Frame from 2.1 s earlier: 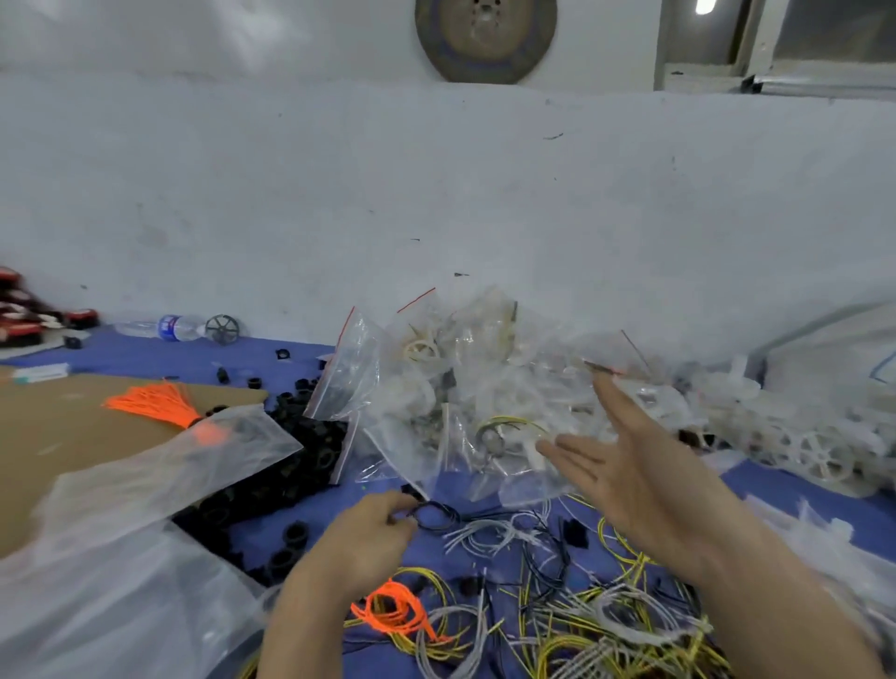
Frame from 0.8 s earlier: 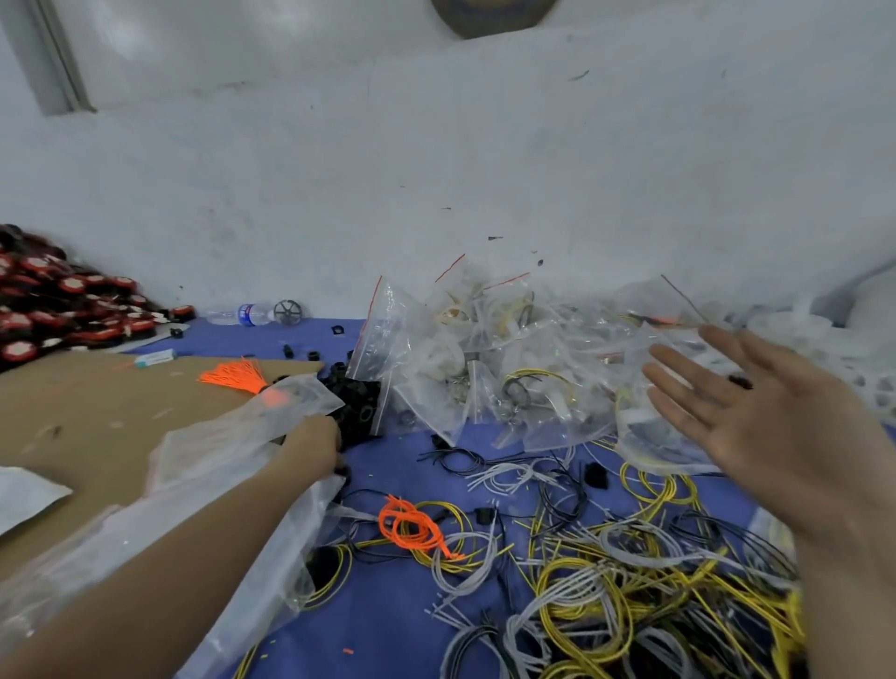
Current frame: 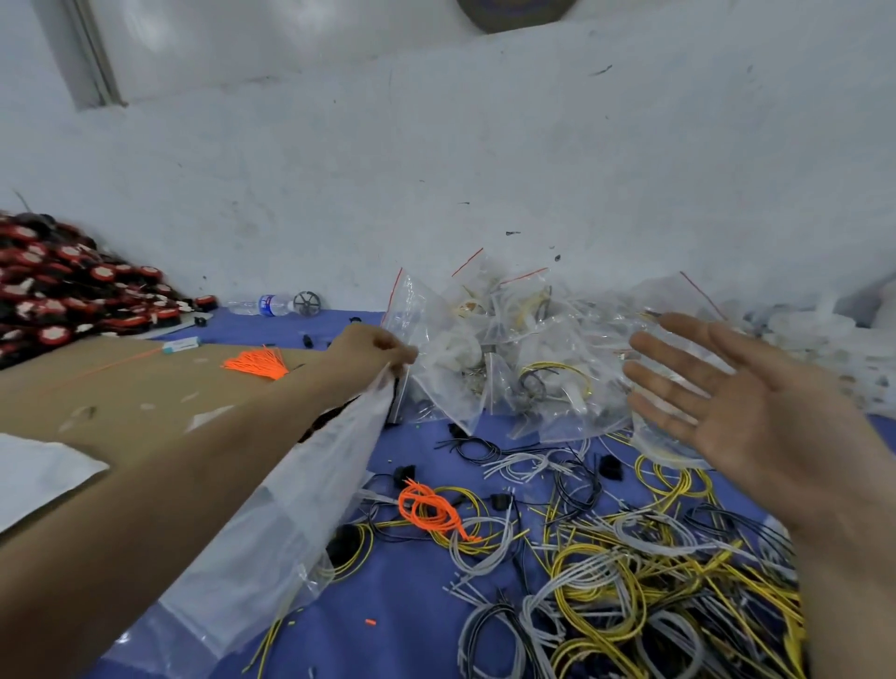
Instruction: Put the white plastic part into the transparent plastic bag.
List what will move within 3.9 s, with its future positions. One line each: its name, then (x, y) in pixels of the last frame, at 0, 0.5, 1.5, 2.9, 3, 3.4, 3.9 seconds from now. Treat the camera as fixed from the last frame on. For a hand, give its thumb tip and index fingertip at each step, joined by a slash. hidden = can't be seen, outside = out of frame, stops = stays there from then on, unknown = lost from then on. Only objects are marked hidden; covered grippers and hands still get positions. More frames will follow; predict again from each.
transparent zip bag with red seal: (280, 532) (636, 444) (696, 538) (679, 535) (688, 543) (689, 539) (705, 444)
left hand: (418, 348)/(410, 365) (432, 389)/(432, 378) (526, 466)/(544, 487) (628, 429)/(614, 457) (639, 429)/(625, 460) (630, 404)/(646, 446) (557, 386)/(551, 412)
right hand: (711, 323)/(652, 317) (702, 379)/(674, 370) (721, 451)/(742, 414) (601, 470)/(602, 484) (601, 459)/(603, 478) (613, 437)/(621, 467) (728, 405)/(751, 449)

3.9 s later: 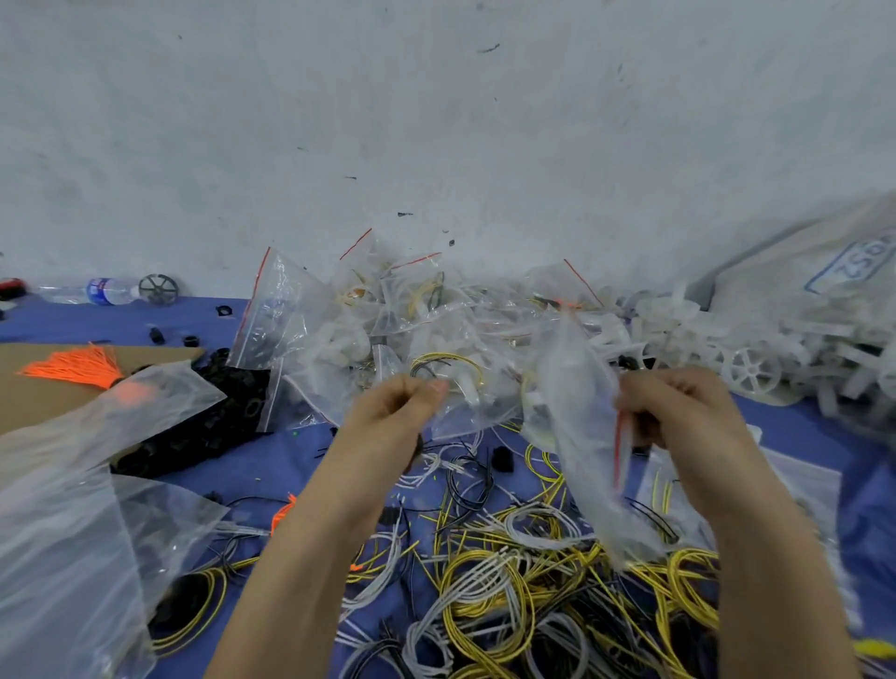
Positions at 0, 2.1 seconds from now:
transparent zip bag with red seal: (588, 434) (322, 490)
left hand: (441, 383)/(432, 415) (292, 464)/(279, 498)
right hand: (608, 393)/(630, 440) (333, 403)/(349, 402)

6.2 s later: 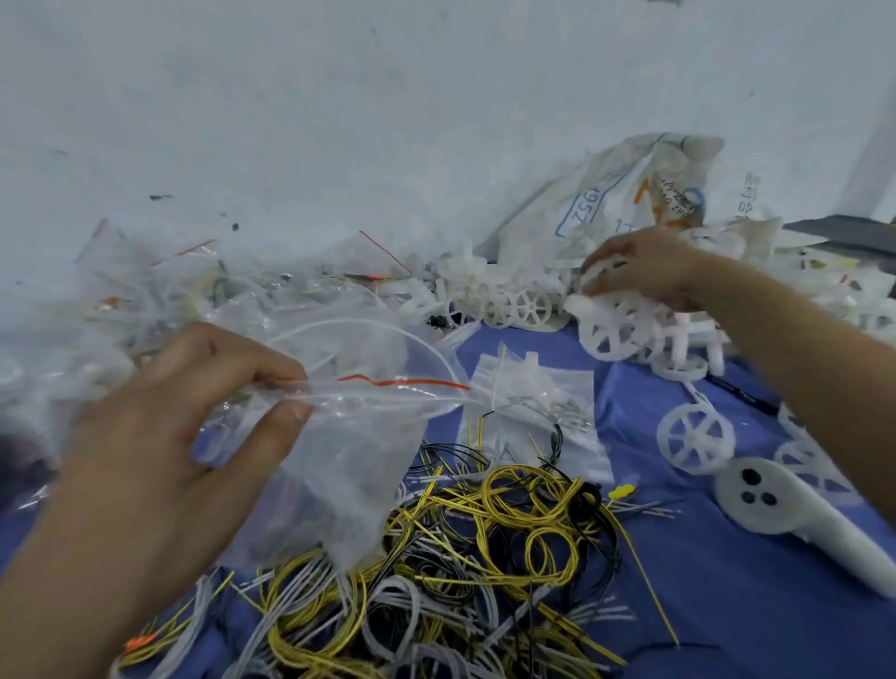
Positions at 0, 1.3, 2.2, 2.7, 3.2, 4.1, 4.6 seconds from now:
transparent zip bag with red seal: hidden (289, 435) (185, 453) (127, 463) (136, 460) stops
white plastic wheel part: hidden (283, 461) (178, 466) (123, 468) (128, 469) stops
coiled black cable: hidden hidden hidden (437, 460) (419, 462) (419, 405) (469, 449)

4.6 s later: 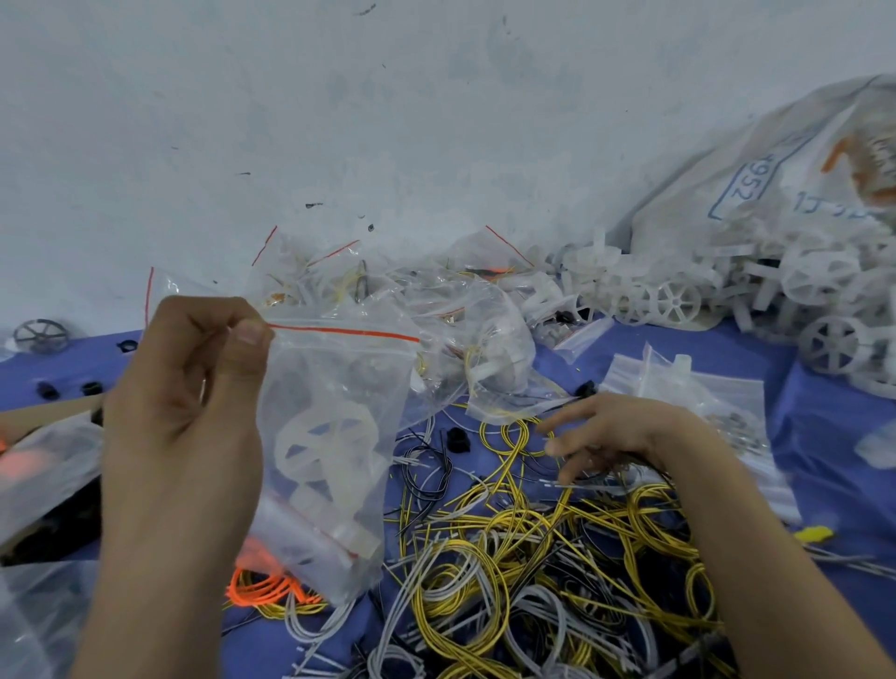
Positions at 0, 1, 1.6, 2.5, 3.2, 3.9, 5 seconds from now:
transparent zip bag with red seal: (333, 448) (382, 463) (391, 498) (408, 505) (391, 492) (383, 510) (472, 414)
white plastic wheel part: (328, 451) (374, 485) (383, 526) (407, 518) (380, 521) (368, 534) (494, 452)
coiled yellow cable: (507, 437) (512, 429) (588, 321) (469, 377) (427, 400) hidden (439, 406)
coiled black cable: (616, 459) hidden (588, 321) (470, 399) hidden hidden (424, 427)
small zip bag of parts: (305, 543) (352, 557) (360, 568) (370, 570) (350, 578) (336, 593) hidden
left hand: (252, 321)/(264, 327) (374, 351)/(362, 368) (436, 446)/(414, 426) (458, 429)/(471, 417) (419, 372)/(412, 392) (425, 370)/(435, 379) (410, 378)/(402, 380)
right hand: (546, 455)/(535, 440) (518, 416)/(537, 426) (603, 311)/(591, 306) (428, 409)/(419, 433) (483, 344)/(434, 382) (425, 422)/(392, 416) (547, 297)/(533, 300)

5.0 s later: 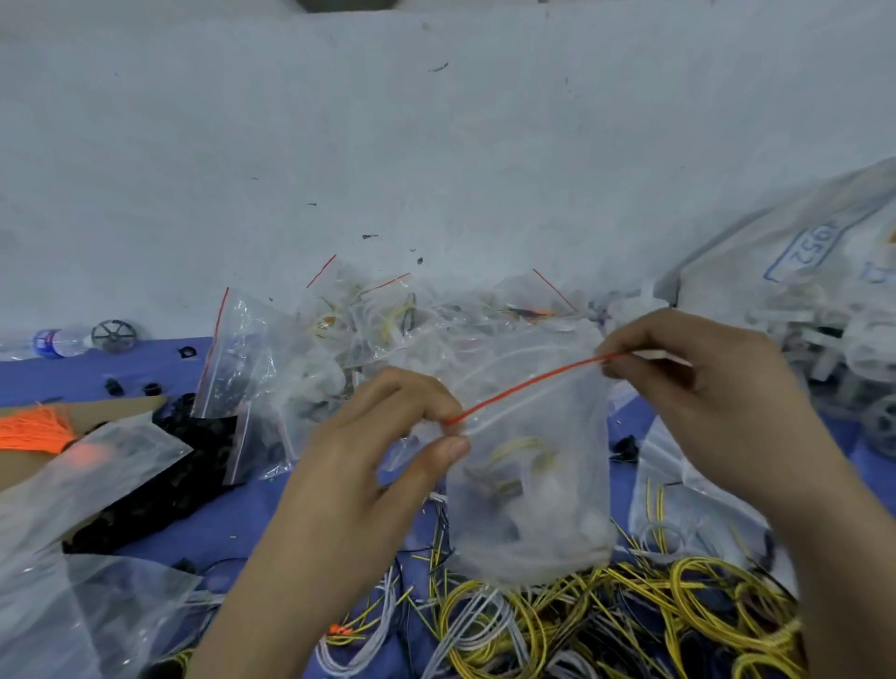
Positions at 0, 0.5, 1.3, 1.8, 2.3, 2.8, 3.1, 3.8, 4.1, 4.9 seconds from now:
transparent zip bag with red seal: (529, 469) (532, 480) (528, 484) (538, 481) (549, 529) (553, 524) (545, 526) (542, 538) (539, 530) (522, 546)
white plastic wheel part: (549, 511) (550, 536) (543, 527) (545, 524) (556, 518) (570, 525) (565, 527) (554, 538) (554, 526) (539, 539)
coiled yellow cable: (511, 465) (496, 516) (492, 508) (494, 505) (515, 517) (516, 513) (516, 512) (502, 526) (499, 525) (481, 538)
coiled black cable: (493, 483) (490, 506) (485, 545) (486, 538) hidden hidden hidden hidden hidden hidden
left hand: (475, 429)/(468, 430) (453, 449)/(450, 432) (412, 427)/(410, 441) (441, 426)/(430, 440) (514, 448)/(515, 444) (523, 435)/(519, 451) (510, 439)/(512, 462) (526, 461)/(515, 466) (525, 458)/(503, 447) (514, 467)/(504, 449)
right hand: (606, 358)/(596, 363) (622, 359)/(625, 329) (640, 365)/(636, 321) (634, 370)/(635, 338) (503, 443)/(508, 445) (505, 431)/(515, 438) (505, 434)/(506, 444) (509, 446)/(512, 452) (518, 433)/(529, 436) (489, 453)/(498, 462)

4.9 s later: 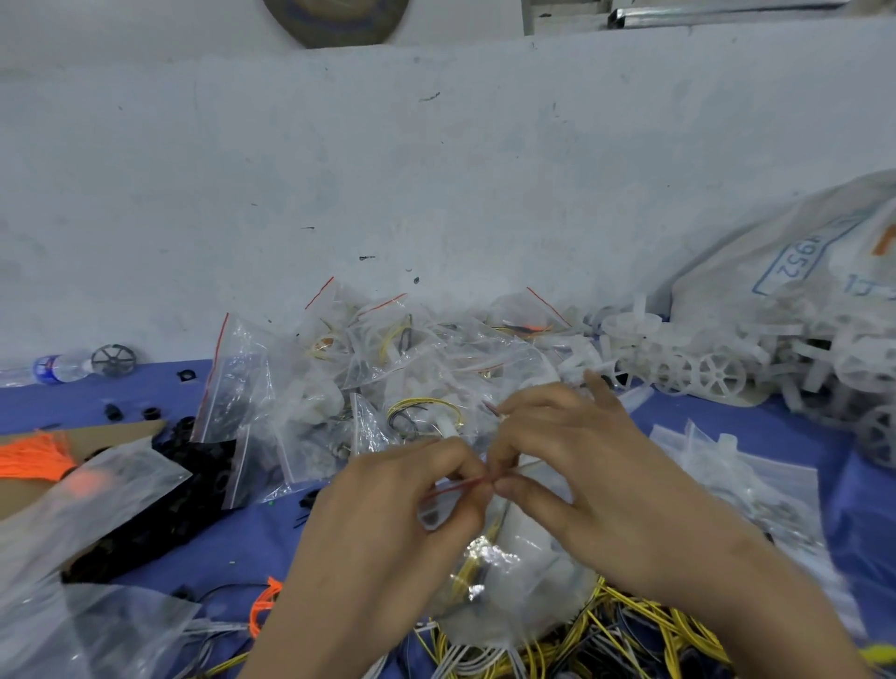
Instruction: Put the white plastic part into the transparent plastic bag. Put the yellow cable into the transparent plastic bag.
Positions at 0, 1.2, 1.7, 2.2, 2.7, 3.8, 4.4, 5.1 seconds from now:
transparent zip bag with red seal: (515, 567) (512, 555) (505, 554) (480, 517) (508, 484) (516, 373) stops
white plastic wheel part: (532, 560) (522, 564) (519, 569) (507, 554) (481, 505) hidden hidden hidden
coiled yellow cable: (476, 560) (476, 565) (473, 567) (456, 542) (425, 468) hidden hidden hidden
transparent zip bag with red seal: (91, 497) (91, 497) (91, 497) (91, 497) (91, 497) (167, 445) (225, 495) (555, 517)
left hand: (506, 489)/(497, 471) (497, 486)/(487, 485) (495, 484)/(475, 493) (377, 456)/(359, 492) (129, 500)/(148, 491) (261, 443)/(239, 396) (315, 497)/(303, 490) (478, 431)/(475, 380)
right hand: (482, 475)/(491, 484) (513, 459)/(528, 461) (543, 453)/(582, 450) (543, 445)/(562, 419) (520, 409)/(530, 454) (518, 398)/(493, 373) (509, 419)/(480, 390) (513, 416)/(504, 398)

